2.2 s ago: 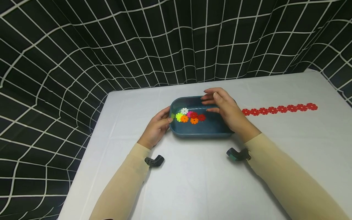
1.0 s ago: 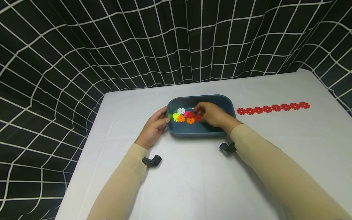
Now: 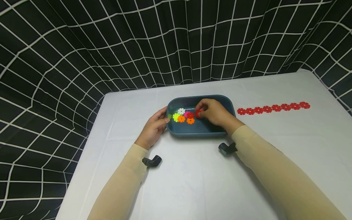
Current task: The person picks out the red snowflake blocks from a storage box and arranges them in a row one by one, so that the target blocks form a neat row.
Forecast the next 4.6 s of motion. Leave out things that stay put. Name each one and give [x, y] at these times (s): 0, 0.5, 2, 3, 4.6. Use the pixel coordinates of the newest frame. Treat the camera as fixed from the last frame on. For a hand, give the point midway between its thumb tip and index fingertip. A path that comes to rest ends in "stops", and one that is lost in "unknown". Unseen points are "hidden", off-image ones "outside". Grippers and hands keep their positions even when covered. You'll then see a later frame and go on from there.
red snowflake block: [199, 114] [198, 108] [225, 100] [254, 94] [316, 99]
right hand: [201, 112] [201, 107] [229, 97] [259, 90] [324, 94]

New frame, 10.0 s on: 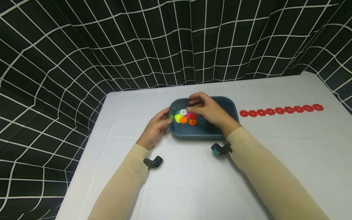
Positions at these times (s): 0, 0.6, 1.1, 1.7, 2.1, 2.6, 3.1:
red snowflake block: [193, 116] [192, 117] [192, 115] [192, 106] [203, 103] [225, 99] [254, 95]
right hand: [192, 103] [194, 116] [194, 116] [195, 105] [205, 100] [227, 96] [259, 91]

